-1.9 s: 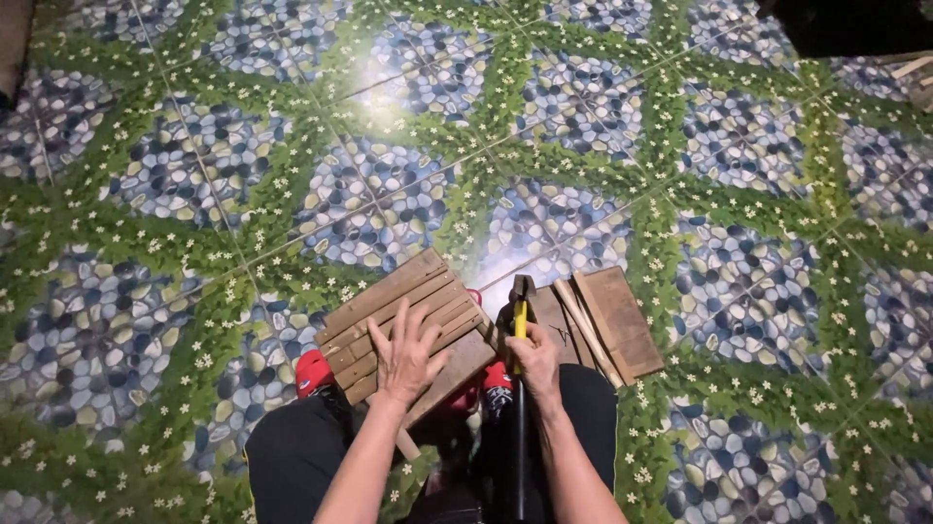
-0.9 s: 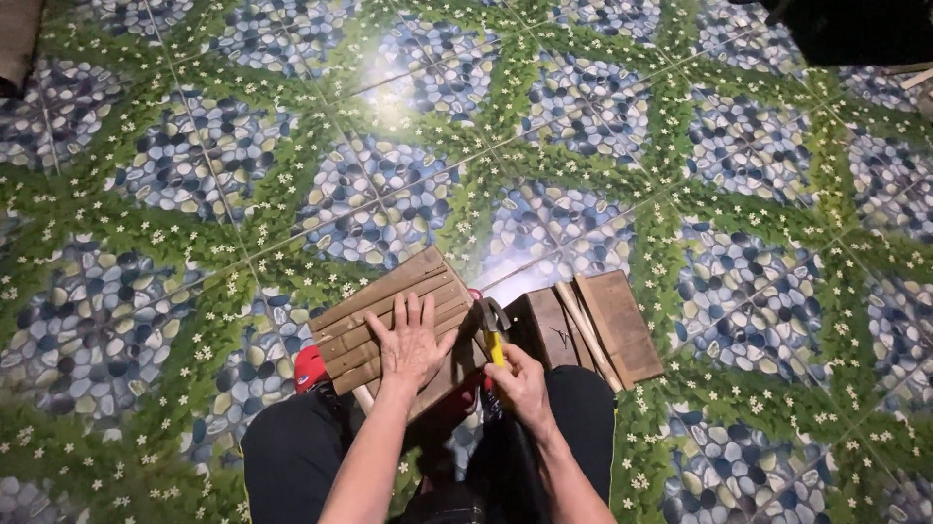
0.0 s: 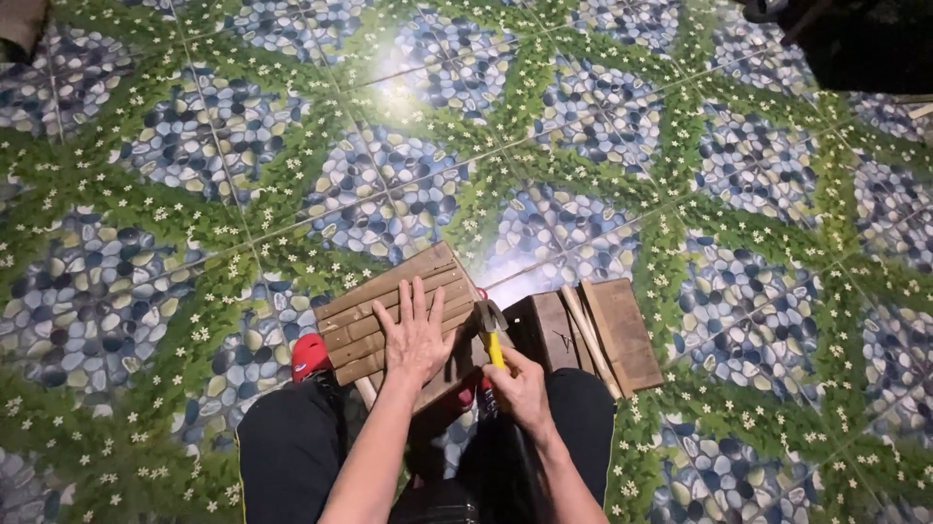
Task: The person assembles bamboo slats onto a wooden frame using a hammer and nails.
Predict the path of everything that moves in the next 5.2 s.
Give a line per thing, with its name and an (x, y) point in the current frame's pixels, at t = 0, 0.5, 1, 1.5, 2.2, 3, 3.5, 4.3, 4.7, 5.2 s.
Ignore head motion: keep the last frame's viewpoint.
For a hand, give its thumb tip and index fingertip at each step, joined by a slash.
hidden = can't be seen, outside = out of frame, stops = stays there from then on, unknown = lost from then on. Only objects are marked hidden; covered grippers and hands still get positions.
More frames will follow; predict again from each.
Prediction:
claw hammer with yellow and black handle: (501, 374) (503, 374) (506, 375) (509, 374) (524, 371) (495, 359) (493, 360) (493, 339) (489, 337) (489, 328)
left hand: (458, 333)/(441, 288) (459, 332)/(442, 288) (456, 333)/(442, 288) (458, 331)/(441, 288) (460, 331)/(441, 288) (449, 339)/(439, 296) (453, 338)/(438, 294) (450, 335)/(439, 296) (451, 335)/(437, 301) (456, 336)/(437, 306)
right hand: (486, 369)/(483, 363) (488, 367)/(489, 366) (489, 369)/(488, 360) (493, 370)/(490, 360) (510, 360)/(503, 349) (471, 359)/(473, 340) (476, 358)/(475, 341) (472, 327)/(471, 317) (470, 326)/(468, 315) (470, 313)/(470, 303)

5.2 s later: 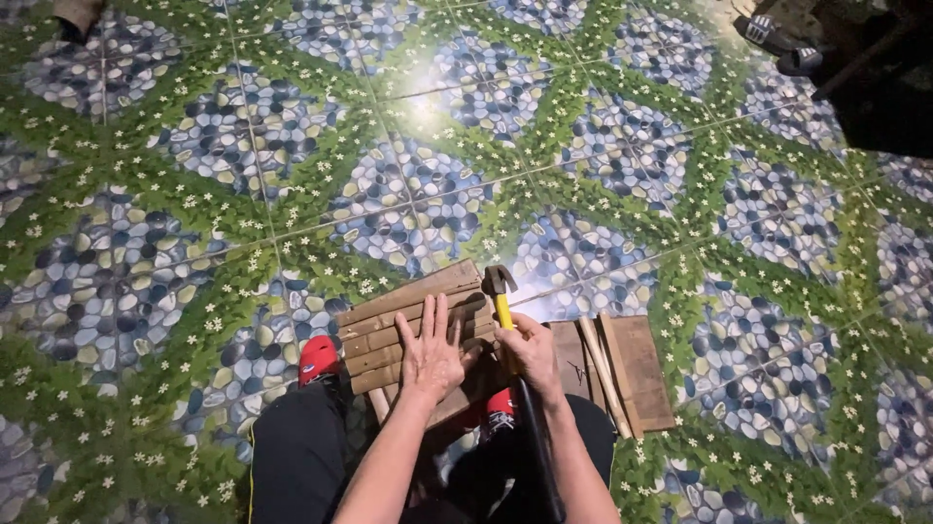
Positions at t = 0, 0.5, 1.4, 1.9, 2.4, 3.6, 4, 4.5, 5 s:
claw hammer with yellow and black handle: (512, 349) (506, 342) (505, 333) (506, 333) (507, 339) (500, 339) (497, 336) stops
left hand: (474, 353)/(458, 321) (476, 353)/(454, 309) stops
right hand: (494, 333)/(494, 322) (484, 322)/(484, 313) (486, 306)/(483, 302) (484, 310)/(484, 300) (486, 318)/(485, 307) (479, 319)/(479, 306) (474, 316)/(476, 305) stops

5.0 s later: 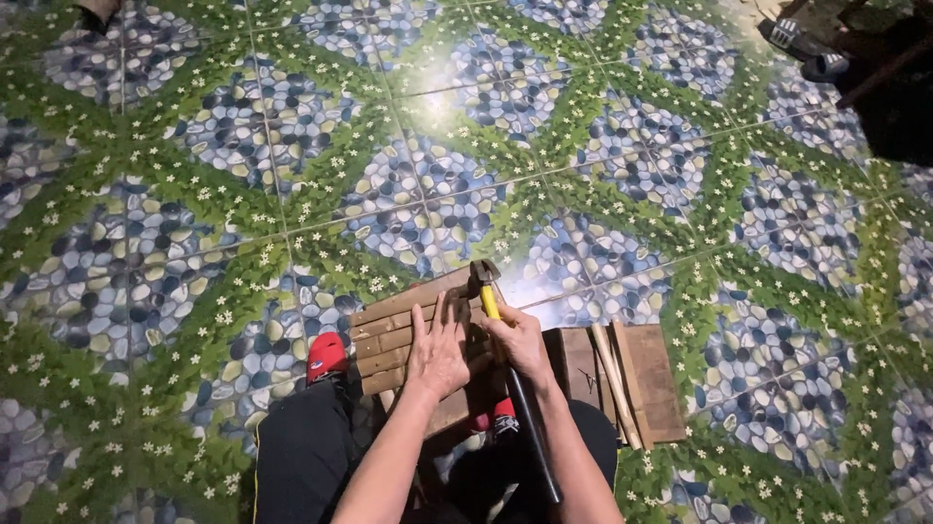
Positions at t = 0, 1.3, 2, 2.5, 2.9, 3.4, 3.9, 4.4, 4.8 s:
claw hammer with yellow and black handle: (501, 346) (498, 345) (495, 350) (515, 342) (564, 345) (536, 341) (519, 339) (510, 344) (500, 346)
left hand: (493, 353)/(467, 310) (482, 351)/(471, 304) (479, 350)/(472, 306) (480, 353)/(470, 307) (492, 358)/(468, 306) (488, 358)/(469, 307) (477, 361)/(469, 309) (474, 359)/(467, 316) (480, 350)/(471, 310)
right hand: (481, 324)/(483, 313) (475, 328)/(476, 312) (472, 328)/(472, 317) (495, 322)/(496, 309) (557, 306)/(546, 302) (525, 315)/(521, 313) (502, 316)/(501, 305) (489, 323)/(489, 311) (475, 325)/(474, 313)

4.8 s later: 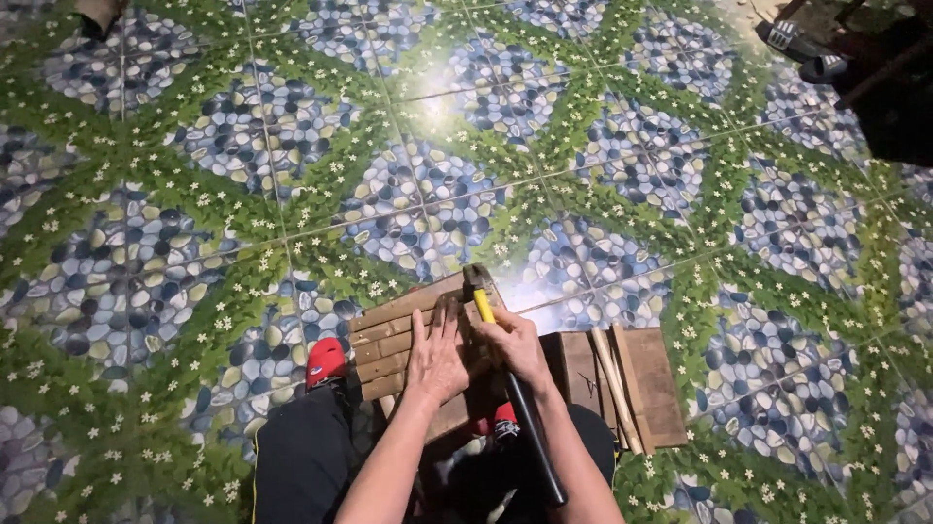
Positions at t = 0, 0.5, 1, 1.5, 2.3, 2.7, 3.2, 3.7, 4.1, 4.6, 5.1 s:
claw hammer with yellow and black handle: (499, 349) (498, 346) (499, 345) (497, 349) (495, 346) (495, 347) (490, 350) (506, 346) (527, 338) (560, 346) (541, 352)
left hand: (478, 354)/(469, 314) (483, 352)/(471, 309) (491, 353)/(469, 311) (491, 352)/(470, 309) (478, 352)/(469, 323) (477, 350)/(471, 317) (473, 350)/(465, 328) (480, 353)/(469, 313) (477, 337)/(466, 298) (475, 321)/(465, 288) (474, 325)/(459, 291)
right hand: (473, 329)/(472, 317) (480, 327)/(482, 311) (479, 329)/(481, 312) (475, 330)/(476, 314) (473, 327)/(474, 312) (477, 324)/(478, 310) (471, 330)/(473, 314) (488, 319)/(489, 307) (513, 311)/(510, 303) (549, 311)/(548, 317) (524, 328)/(523, 318)

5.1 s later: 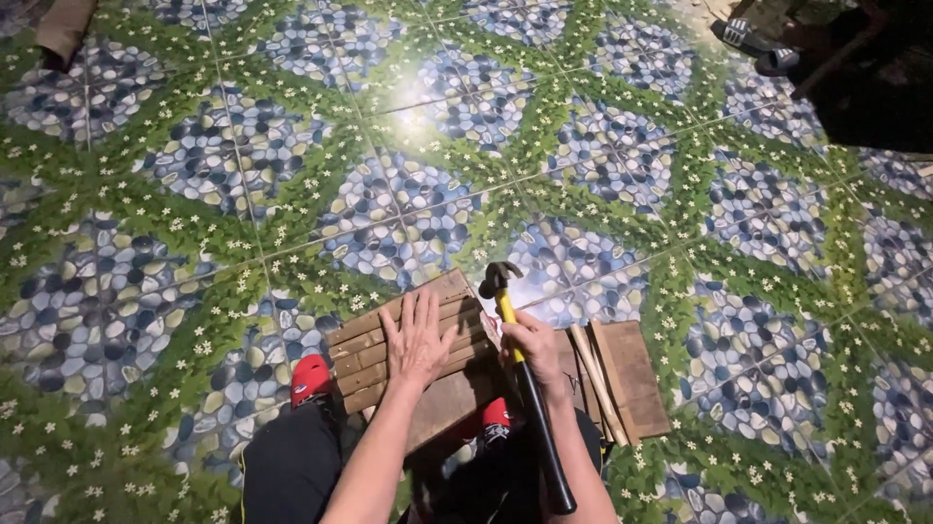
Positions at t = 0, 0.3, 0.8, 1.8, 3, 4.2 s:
claw hammer with yellow and black handle: (518, 351) (493, 350) (477, 349) (471, 352) (470, 352) (487, 360)
right hand: (499, 328)/(499, 319) (473, 331)/(471, 312) (454, 330)/(453, 311) (448, 334)/(447, 315) (447, 333)/(446, 316) (476, 347)/(471, 331)

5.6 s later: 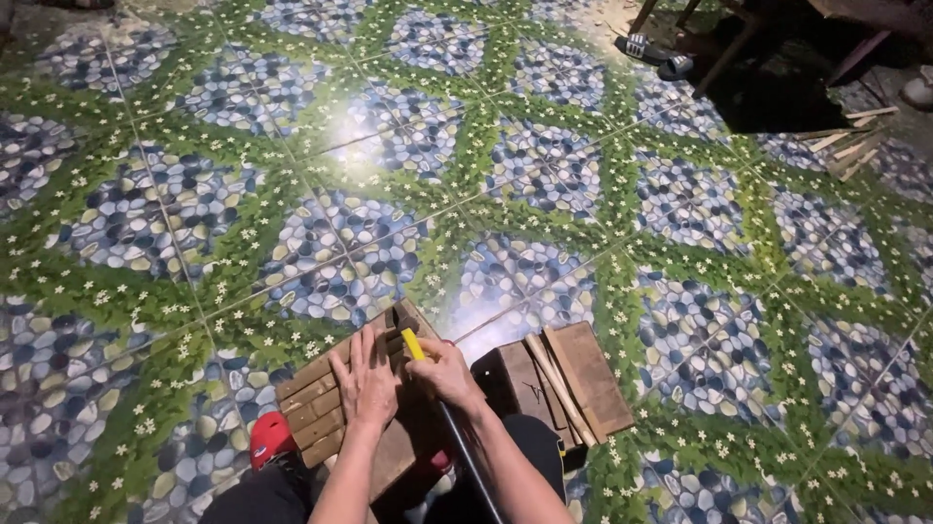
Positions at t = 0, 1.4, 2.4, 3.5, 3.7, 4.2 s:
claw hammer with yellow and black handle: (430, 380) (424, 376) (422, 380) (451, 371) (461, 374) (442, 385)
right hand: (408, 366)/(402, 345) (400, 362)/(397, 343) (401, 366)/(396, 348) (429, 354)/(426, 334) (440, 357)/(437, 336) (418, 373)/(415, 349)

